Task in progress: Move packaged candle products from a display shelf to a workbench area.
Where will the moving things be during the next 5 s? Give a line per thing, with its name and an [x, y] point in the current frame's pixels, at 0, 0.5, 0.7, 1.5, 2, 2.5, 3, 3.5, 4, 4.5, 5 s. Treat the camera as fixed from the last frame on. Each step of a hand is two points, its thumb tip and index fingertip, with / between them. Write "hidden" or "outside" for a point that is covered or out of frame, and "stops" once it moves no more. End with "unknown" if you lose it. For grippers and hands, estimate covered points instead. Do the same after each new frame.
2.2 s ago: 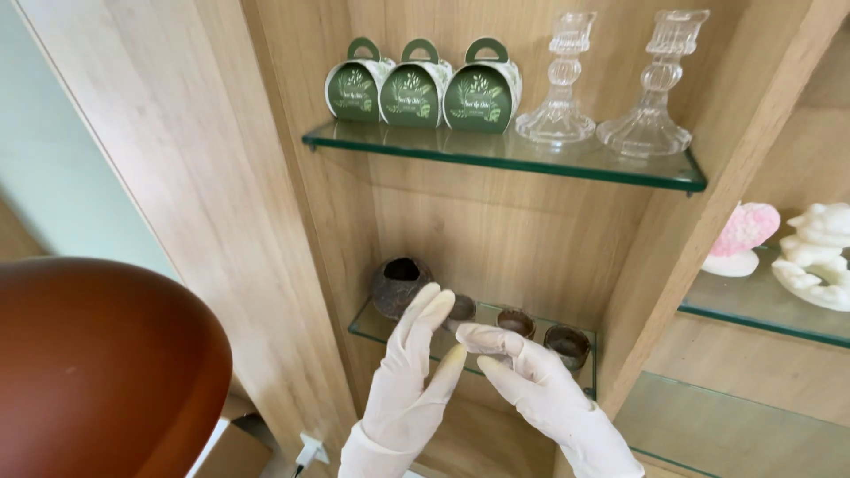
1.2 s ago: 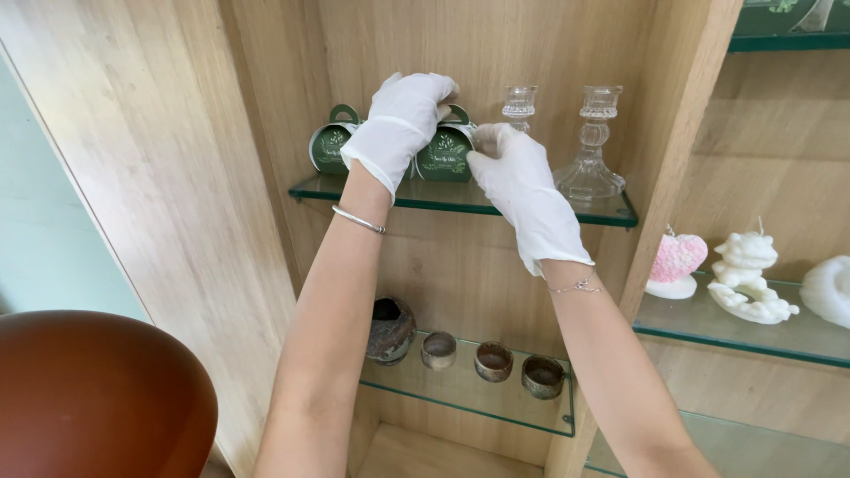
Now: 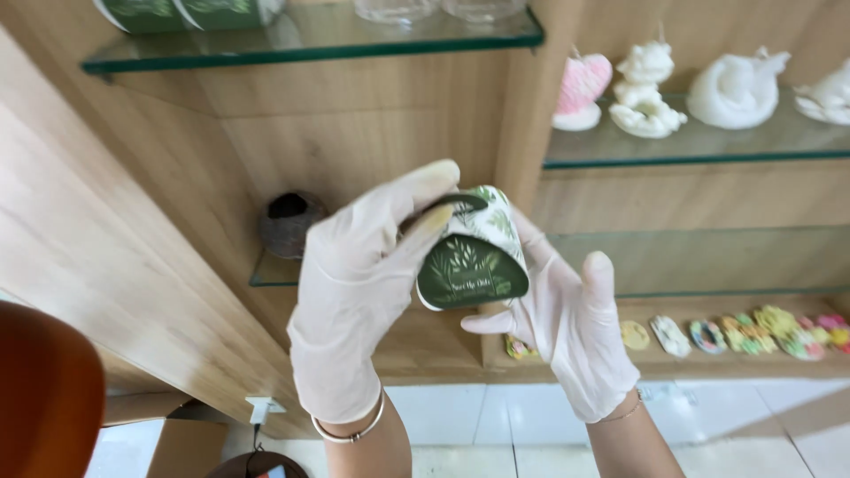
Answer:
green and white leaf-print candle gift box: [471, 255] [783, 442] outside outside outside outside outside outside outside outside hidden
left hand: [448, 216]/[441, 173] [845, 423]/outside outside outside outside outside outside outside outside unknown
right hand: [592, 263]/[502, 204] outside/[765, 396] outside outside outside outside outside outside outside unknown

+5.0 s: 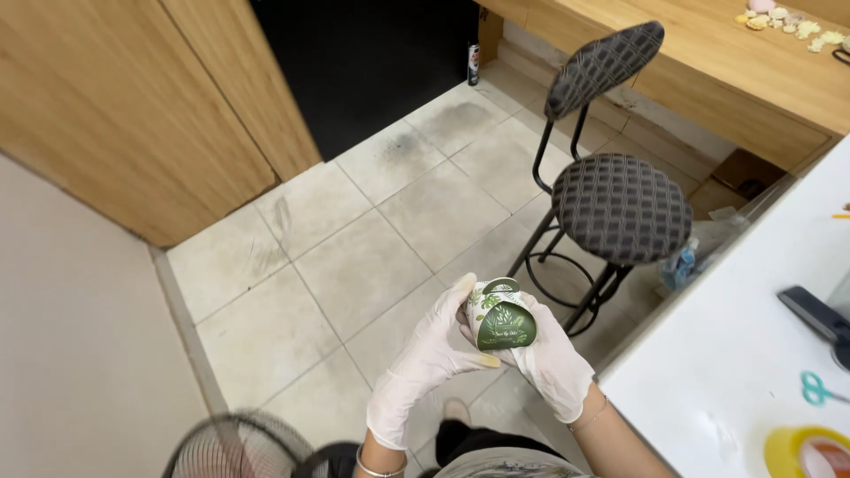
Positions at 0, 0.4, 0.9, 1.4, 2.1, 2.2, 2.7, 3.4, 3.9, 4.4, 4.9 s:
green and white leaf-print candle gift box: [502, 316] [473, 191] [471, 74] [522, 12] outside outside outside outside outside stops
left hand: [497, 369]/[471, 283] [459, 212]/[449, 159] [451, 82]/[459, 43] [505, 18]/outside outside outside outside outside outside outside outside
right hand: [522, 298]/[486, 297] [493, 182]/[475, 183] [488, 70]/[472, 72] [538, 9]/[518, 12] outside outside outside outside outside outside outside

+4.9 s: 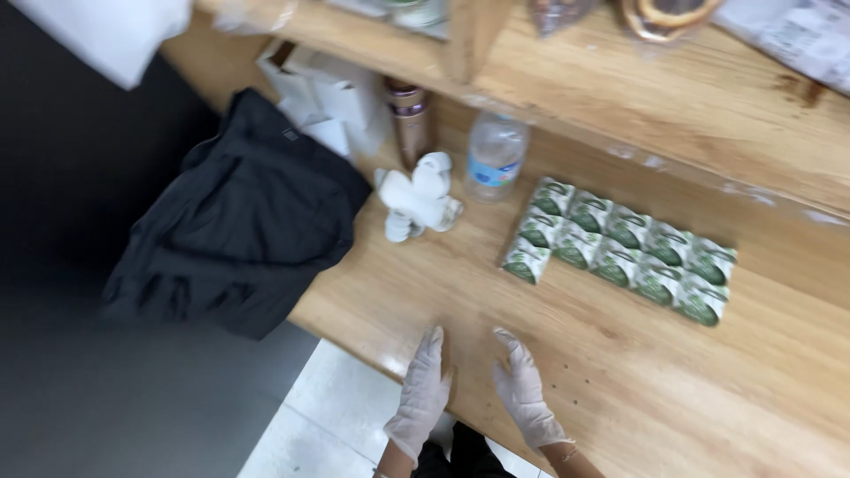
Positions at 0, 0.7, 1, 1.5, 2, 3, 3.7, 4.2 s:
left hand: [450, 367]/[436, 329] outside outside outside outside unknown
right hand: [498, 361]/[499, 331] [340, 437]/[317, 420] outside outside outside unknown

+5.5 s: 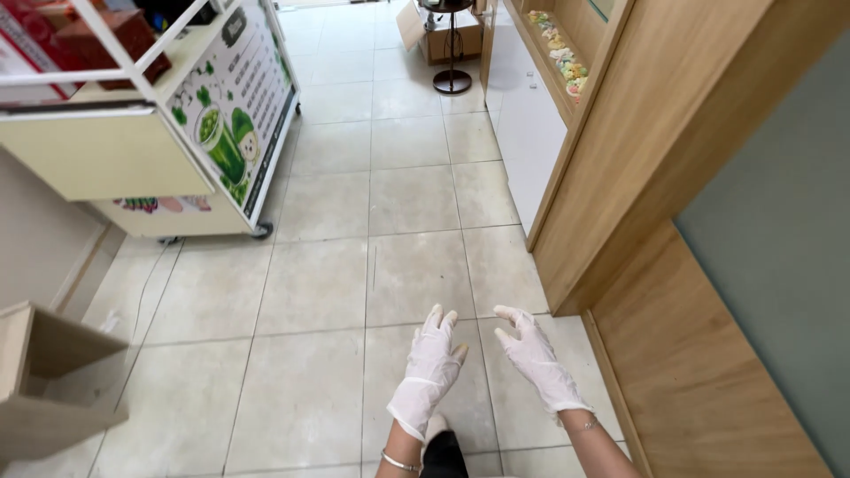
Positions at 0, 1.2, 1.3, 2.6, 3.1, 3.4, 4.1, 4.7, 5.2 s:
left hand: [464, 348]/[451, 313] [454, 81]/[449, 67] [454, 73]/[448, 59] outside outside outside outside outside outside
right hand: [496, 329]/[497, 307] [472, 77]/[473, 72] [470, 71]/[472, 67] outside outside outside outside outside outside

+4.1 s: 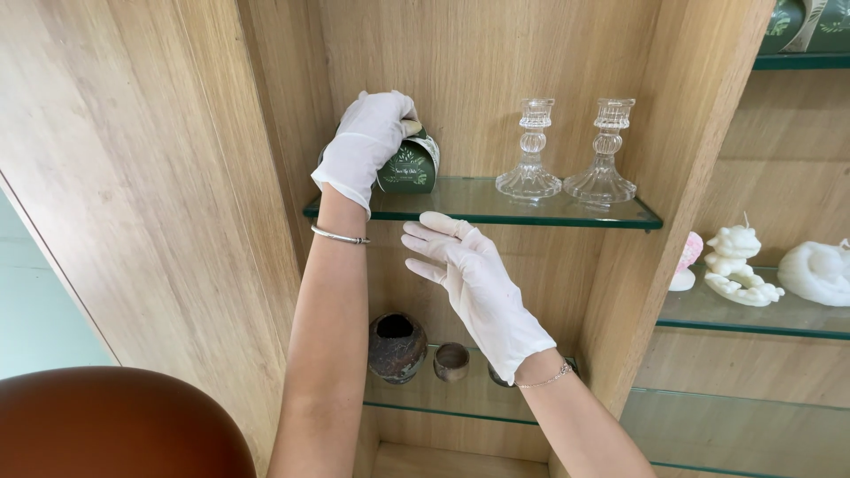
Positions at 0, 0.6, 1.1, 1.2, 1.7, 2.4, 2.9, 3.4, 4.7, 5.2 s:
green and white leaf-print candle gift box: [409, 162] [467, 208] [688, 410] [811, 459] outside outside outside hidden hidden hidden
left hand: [416, 125]/[411, 124] [465, 147]/[458, 152] [722, 369]/[708, 362] outside/[846, 411] outside outside outside unknown
right hand: [430, 243]/[422, 219] [493, 252]/[451, 244] [740, 391]/[674, 360] outside/[792, 401] outside outside unknown

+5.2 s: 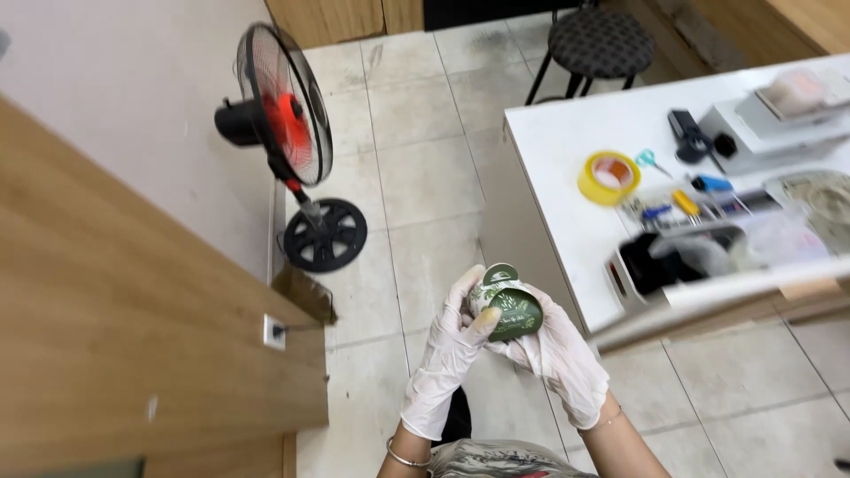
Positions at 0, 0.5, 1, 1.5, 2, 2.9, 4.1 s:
green and white leaf-print candle gift box: [507, 307] [455, 113] outside outside outside outside outside
left hand: [498, 313]/[477, 269] [445, 111]/[437, 96] outside outside outside outside outside
right hand: [520, 284]/[494, 286] [466, 97]/[447, 104] outside outside outside outside outside

